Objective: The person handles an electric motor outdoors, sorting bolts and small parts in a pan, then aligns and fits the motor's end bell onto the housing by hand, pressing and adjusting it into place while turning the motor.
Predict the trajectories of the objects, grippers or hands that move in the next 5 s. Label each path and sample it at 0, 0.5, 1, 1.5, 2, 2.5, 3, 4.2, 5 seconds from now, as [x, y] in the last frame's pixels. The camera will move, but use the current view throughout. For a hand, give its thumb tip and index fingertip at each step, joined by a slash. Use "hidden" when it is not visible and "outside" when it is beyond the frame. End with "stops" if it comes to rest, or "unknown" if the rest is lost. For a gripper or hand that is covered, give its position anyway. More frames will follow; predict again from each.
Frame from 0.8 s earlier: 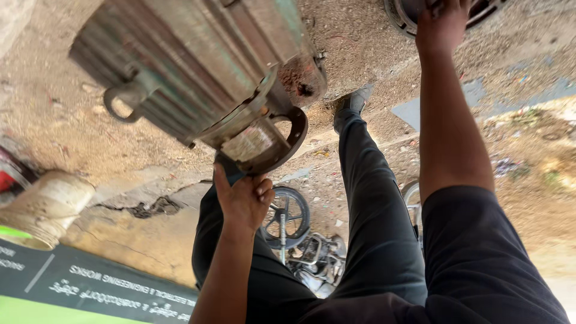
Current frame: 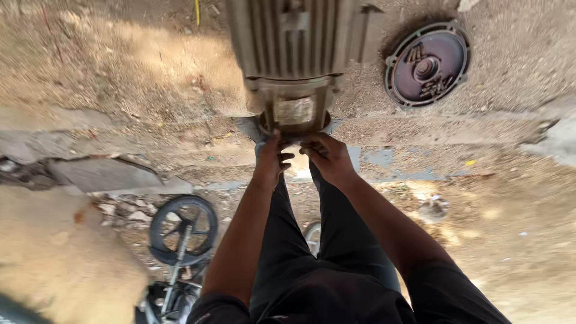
motor end bell with ring flange: [293, 108] [293, 108] [293, 108] [298, 98] [300, 90] [300, 85] [298, 83] [300, 80] [294, 82]
small metal bolt: [301, 146] [256, 115] [282, 93] hidden hidden hidden hidden hidden hidden
left hand: [275, 133]/[285, 137] [254, 119]/[261, 112] [280, 91]/[283, 85] [287, 85]/[290, 79] [298, 66]/[300, 59] [306, 59]/[302, 56] [306, 48]/[303, 43] [311, 46]/[317, 47] [304, 50]/[307, 47]
right hand: [307, 150]/[308, 141] [256, 128]/[254, 112] [313, 161]/[319, 155] [338, 133]/[326, 128] [347, 110]/[338, 112] [338, 106]/[333, 111] [330, 108]/[329, 111] stops

